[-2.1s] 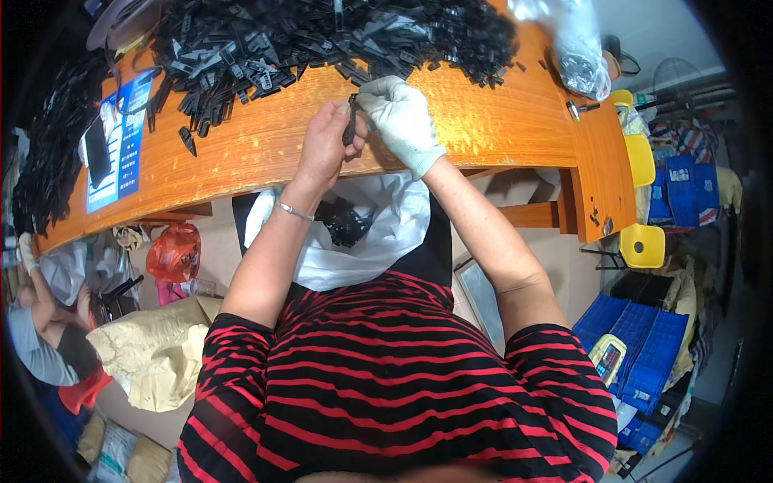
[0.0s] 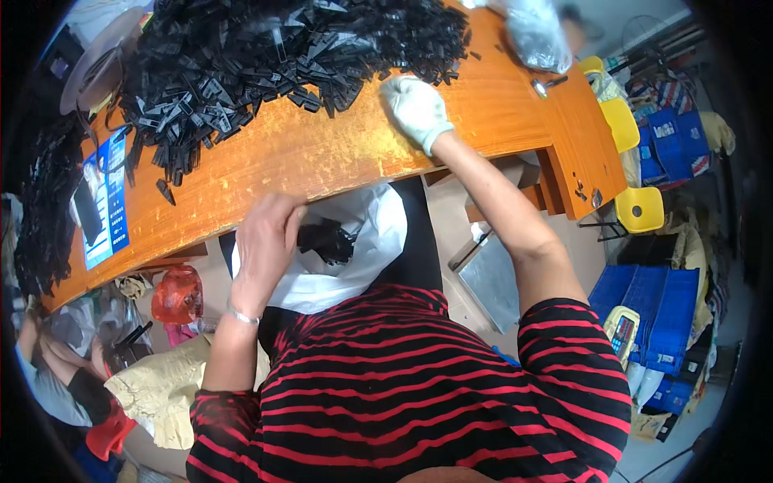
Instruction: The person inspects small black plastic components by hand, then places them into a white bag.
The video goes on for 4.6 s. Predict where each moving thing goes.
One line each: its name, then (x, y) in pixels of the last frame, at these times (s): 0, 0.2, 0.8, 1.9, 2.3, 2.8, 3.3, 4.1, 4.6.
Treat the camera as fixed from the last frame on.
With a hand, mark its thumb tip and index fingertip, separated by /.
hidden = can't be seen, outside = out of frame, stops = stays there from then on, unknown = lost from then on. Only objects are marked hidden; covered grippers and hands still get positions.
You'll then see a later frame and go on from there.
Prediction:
black tapered plastic component: hidden hidden (303, 128) (308, 139) (314, 138) (311, 132) (306, 141) (314, 134) (315, 144)
left hand: (299, 208)/(296, 200) (289, 137)/(294, 125) (295, 123)/(299, 115) (304, 128)/(316, 124) (308, 129)/(320, 128) (310, 133)/(319, 132) (301, 127)/(315, 131) (313, 137)/(320, 143) (314, 145)/(323, 158)
right hand: (380, 98)/(380, 95) (387, 73)/(385, 74) (379, 115)/(373, 109) (338, 123)/(334, 114) (327, 117)/(325, 105) (322, 127)/(326, 114) (335, 117)/(334, 108) (326, 136)/(329, 122) (324, 159)/(334, 152)

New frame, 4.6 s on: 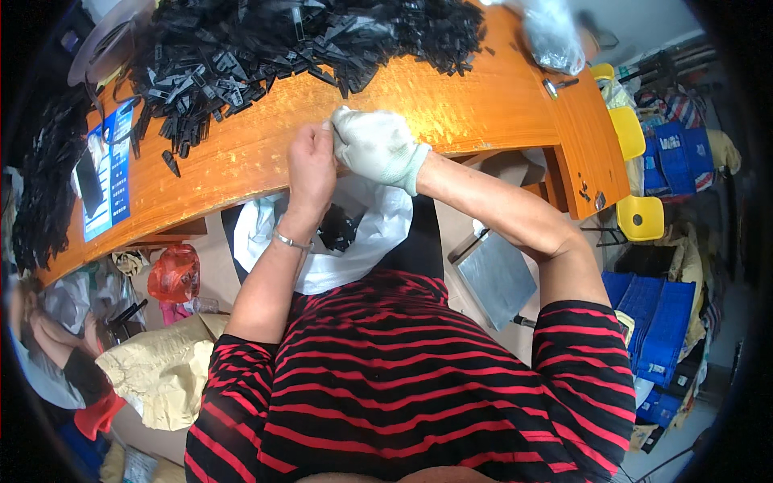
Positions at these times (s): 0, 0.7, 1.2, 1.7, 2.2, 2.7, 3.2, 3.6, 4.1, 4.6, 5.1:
black tapered plastic component: (330, 122) (330, 135) (328, 211) hidden hidden hidden hidden hidden hidden hidden hidden
black tapered plastic component: hidden hidden hidden (329, 78) (329, 105) (324, 111) (316, 133) (291, 135) (294, 141) (300, 145) (301, 148)
left hand: (328, 123)/(336, 137) (323, 131)/(337, 141) (328, 187)/(333, 192) (315, 85)/(325, 70) (318, 109)/(315, 101) (317, 117)/(313, 105) (326, 139)/(319, 126) (290, 140)/(308, 141) (288, 145)/(307, 152) (296, 151)/(311, 159) (291, 166)/(304, 180)
right hand: (337, 137)/(348, 131) (351, 110)/(343, 119) (355, 154)/(348, 148) (408, 50)/(401, 43) (404, 87)/(399, 82) (368, 97)/(366, 90) (337, 119)/(330, 114) (318, 130)/(311, 127) (305, 134)/(303, 125) (308, 141)/(307, 131) (304, 170)/(312, 163)

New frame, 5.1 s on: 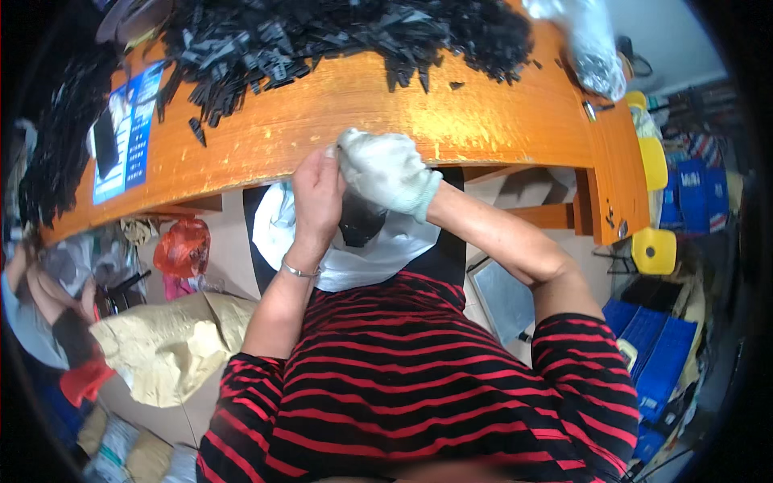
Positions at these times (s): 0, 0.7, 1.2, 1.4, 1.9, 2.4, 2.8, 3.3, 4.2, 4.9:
black tapered plastic component: (344, 133) (344, 137) (363, 157) (363, 171) hidden hidden hidden hidden hidden hidden
black tapered plastic component: hidden hidden hidden hidden hidden (392, 91) (372, 95) (369, 89) (368, 103) (365, 118)
left hand: (329, 151)/(342, 168) (335, 142)/(352, 156) (355, 154)/(374, 165) (355, 173)/(361, 188) (384, 87)/(394, 78) (382, 91)/(386, 81) (372, 104)/(370, 87) (368, 98)/(368, 88) (366, 95)/(380, 96) (358, 114)/(369, 128)
right hand: (344, 157)/(353, 150) (377, 123)/(364, 124) (363, 135)/(358, 138) (385, 146)/(375, 141) (456, 88)/(453, 81) (448, 108)/(451, 103) (434, 115)/(430, 112) (401, 102)/(390, 96) (385, 88)/(379, 77) (371, 129)/(382, 119)

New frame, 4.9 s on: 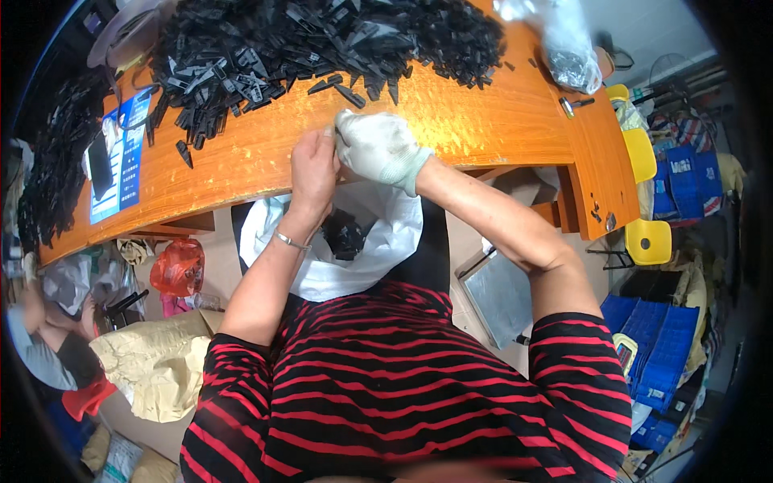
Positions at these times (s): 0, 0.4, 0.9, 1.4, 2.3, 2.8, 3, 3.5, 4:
black tapered plastic component: (350, 95) (350, 95) (350, 95) (350, 95) (355, 117) (330, 126) (312, 122) (315, 110) hidden
left hand: (331, 130)/(342, 143) (328, 125)/(336, 146) (334, 129)/(347, 130) (320, 178)/(318, 176) (345, 123)/(343, 111) (324, 116)/(337, 115) (307, 114)/(320, 116) (313, 117)/(320, 116) (319, 124)/(322, 125)
right hand: (342, 143)/(352, 133) (338, 138)/(350, 132) (353, 113)/(346, 124) (406, 102)/(403, 101) (402, 96)/(400, 96) (353, 116)/(354, 105) (339, 103)/(334, 95) (326, 104)/(322, 99) (330, 121)/(337, 118)

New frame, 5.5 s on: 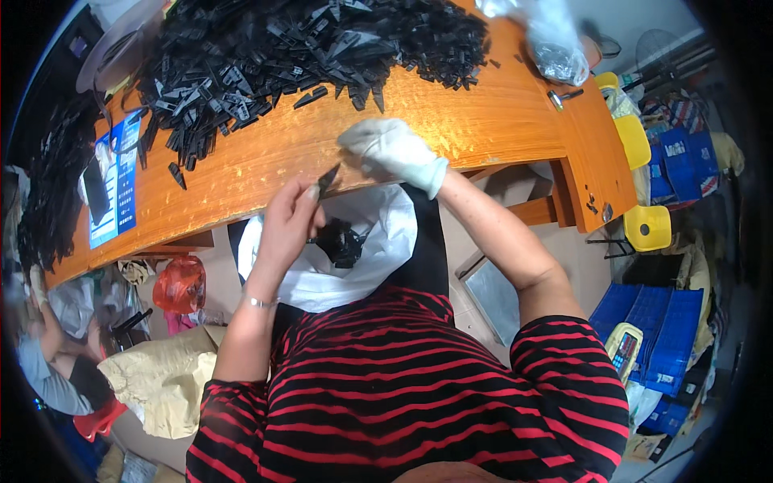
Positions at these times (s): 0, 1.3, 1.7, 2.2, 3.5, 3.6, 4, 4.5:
black tapered plastic component: (310, 97) (324, 139) (330, 130) (333, 131) (328, 152) stops
left hand: (314, 191)/(324, 196) (319, 133)/(321, 125) (335, 138)/(321, 129) (331, 130)/(342, 125) (327, 138)/(341, 137) stops
right hand: (352, 148)/(345, 145) (416, 96)/(410, 86) (408, 97)/(397, 96) (368, 117)/(359, 112) (342, 122)/(342, 114) (342, 123)/(342, 115) (337, 126)/(337, 119) (338, 133)/(339, 124)

